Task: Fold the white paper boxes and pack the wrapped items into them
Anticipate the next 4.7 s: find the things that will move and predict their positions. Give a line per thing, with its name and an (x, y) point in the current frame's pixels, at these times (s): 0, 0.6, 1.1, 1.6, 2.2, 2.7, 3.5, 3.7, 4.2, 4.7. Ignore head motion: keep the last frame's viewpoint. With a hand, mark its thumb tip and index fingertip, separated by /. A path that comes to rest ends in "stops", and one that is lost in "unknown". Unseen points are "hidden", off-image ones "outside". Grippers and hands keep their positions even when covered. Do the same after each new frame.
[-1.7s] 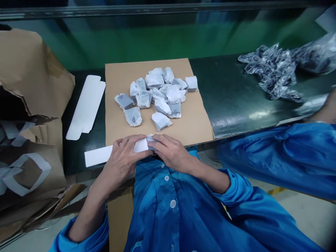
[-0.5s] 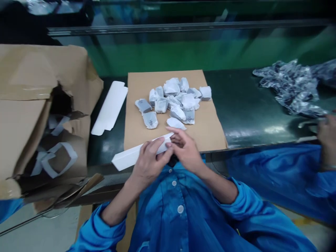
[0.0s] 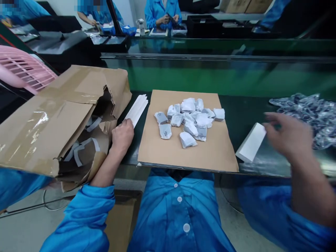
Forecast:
white paper box: (135, 112) (175, 164) (180, 169) (178, 151) (174, 175) (172, 171) (159, 166) (147, 150) (151, 151) (156, 154)
wrapped gray item: (165, 131) (165, 131) (165, 131) (165, 131) (165, 131) (165, 131) (165, 131) (165, 128) (223, 157) (189, 160)
left hand: (128, 122)/(129, 124) (158, 161)/(152, 150) (164, 168)/(166, 162) (176, 173)/(158, 146) (177, 174)/(173, 161) (178, 172)/(161, 147) (151, 153)/(145, 143) (131, 142)/(126, 134) (163, 161)/(175, 159) (173, 162)/(181, 167)
right hand: (257, 123)/(255, 120) (184, 165)/(176, 157) (188, 178)/(181, 159) (187, 166)/(192, 146) (187, 141)/(184, 148) (174, 160)/(170, 157) (158, 148)/(161, 137) (162, 133)/(163, 127) (226, 164)/(222, 152) (193, 162)/(186, 155)

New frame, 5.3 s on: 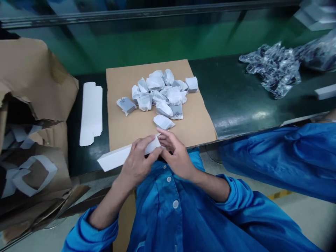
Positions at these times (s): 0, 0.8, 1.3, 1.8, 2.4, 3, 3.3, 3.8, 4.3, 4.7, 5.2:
white paper box: (126, 154) (227, 107) stops
white paper box: (91, 113) (82, 102) (147, 142) (160, 156) (162, 155) (166, 130) (137, 153) (151, 174) (150, 173) (153, 177) (128, 152)
left hand: (157, 151)/(165, 147) (84, 125)/(85, 128) (152, 180)/(115, 155) (137, 159)/(138, 150) (141, 157)/(140, 152) (117, 159)/(117, 145) (157, 155)/(126, 140) (161, 169)/(151, 154) (163, 166)/(133, 144) (162, 170)/(146, 145) (110, 130)/(94, 122)
right hand: (157, 148)/(155, 130) (181, 129)/(174, 118) (158, 153)/(155, 147) (169, 162)/(161, 141) (173, 157)/(164, 141) (180, 142)/(180, 126) (155, 170)/(154, 146) (157, 130)/(154, 139) (149, 157)/(145, 156) (156, 169)/(146, 163) (165, 130)/(158, 122)

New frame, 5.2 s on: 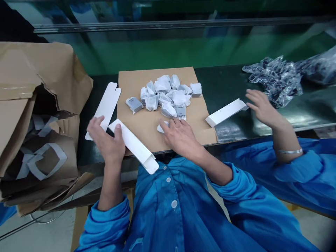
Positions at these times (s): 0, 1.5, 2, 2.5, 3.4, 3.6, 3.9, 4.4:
white paper box: (134, 145) (124, 144) (129, 146) (231, 108) stops
white paper box: (106, 108) (106, 108) (106, 108) (96, 99) (136, 115) (155, 153) (158, 153) (166, 141)
wrapped gray item: (164, 127) (159, 139) hidden hidden hidden hidden hidden hidden
left hand: (117, 125)/(104, 118) (148, 147)/(156, 149) (149, 152)/(158, 146) (95, 117)/(95, 119) (149, 161)/(141, 144) (136, 159)/(123, 140) (141, 152)/(144, 148) (134, 144)/(135, 137)
right hand: (167, 130)/(162, 122) (162, 143)/(157, 137) (161, 134)/(157, 122) (220, 100)/(217, 90) (142, 129)/(142, 123) (163, 155)/(159, 151) (165, 162)/(156, 140) (172, 144)/(169, 131)

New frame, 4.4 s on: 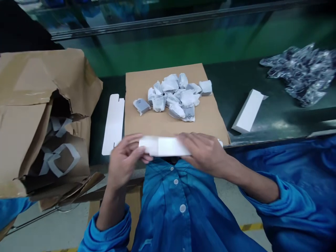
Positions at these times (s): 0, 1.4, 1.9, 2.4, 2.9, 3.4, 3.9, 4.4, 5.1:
white paper box: (173, 146) (165, 165) (164, 165) (161, 169) (143, 144) (143, 139) (138, 141) (138, 140) (135, 143)
wrapped gray item: (142, 106) (142, 106) (142, 106) (142, 106) (142, 106) (130, 106) (193, 130) (188, 132) (170, 140)
left hand: (140, 148)/(141, 140) (177, 157)/(152, 137) (172, 159)/(158, 132) (170, 162)/(160, 137) (142, 143)/(122, 124) (145, 147)/(142, 132) (158, 144)/(168, 142) (156, 144)/(164, 146) (152, 147)/(163, 150)
right hand: (179, 148)/(176, 134) (163, 147)/(162, 144) (166, 149)/(161, 150) (163, 160)/(158, 160) (153, 151)/(144, 142) (133, 105)/(127, 105) (198, 136)/(198, 132) (196, 129)/(194, 129) (173, 145)/(170, 138)

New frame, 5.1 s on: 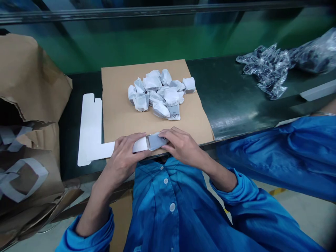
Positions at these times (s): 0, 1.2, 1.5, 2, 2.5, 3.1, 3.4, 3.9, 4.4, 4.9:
white paper box: (117, 148) (224, 105) (228, 106) (228, 106) (228, 106) (228, 106) (228, 106) hidden hidden hidden
white paper box: (90, 128) (90, 121) (88, 126) (120, 139) (157, 156) (149, 124) (140, 150) (143, 164) (139, 164) (138, 164)
left hand: (138, 150)/(150, 152) (95, 137)/(74, 126) (96, 136)/(73, 126) (118, 168)/(102, 150) (134, 160)/(133, 151) (130, 170)/(106, 140) (153, 150)/(125, 129) (152, 155)/(143, 145) (151, 156)/(123, 133) (147, 155)/(127, 133)
right hand: (160, 146)/(156, 139) (235, 91)/(245, 84) (159, 134)/(152, 125) (126, 142)/(119, 122) (158, 168)/(149, 144) (159, 143)/(161, 123) (147, 163)/(141, 135) (146, 129)/(147, 134) (135, 151)/(134, 148) (136, 155)/(131, 152)

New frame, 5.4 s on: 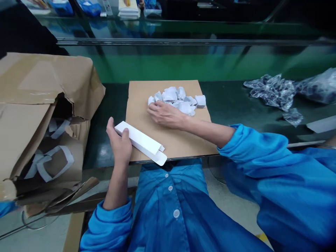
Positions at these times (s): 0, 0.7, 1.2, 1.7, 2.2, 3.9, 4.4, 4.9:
white paper box: (140, 141) (138, 143) (137, 146) (134, 149) (134, 148) (240, 139) hidden hidden
wrapped gray item: (156, 111) (184, 142) (172, 145) (175, 140) (169, 143) hidden hidden hidden
large torn brown cardboard carton: (43, 122) (43, 122) (43, 122) (43, 122) (43, 122) outside outside outside
left hand: (126, 129)/(111, 118) (154, 146)/(160, 133) (147, 151)/(165, 152) (144, 151)/(165, 145) (146, 152)/(164, 153) (67, 130)/(57, 120) (6, 94)/outside (52, 77)/(47, 73)
right hand: (156, 110)/(158, 116) (188, 148)/(184, 138) (175, 150)/(169, 140) (179, 146)/(175, 137) (172, 146)/(166, 138) unknown

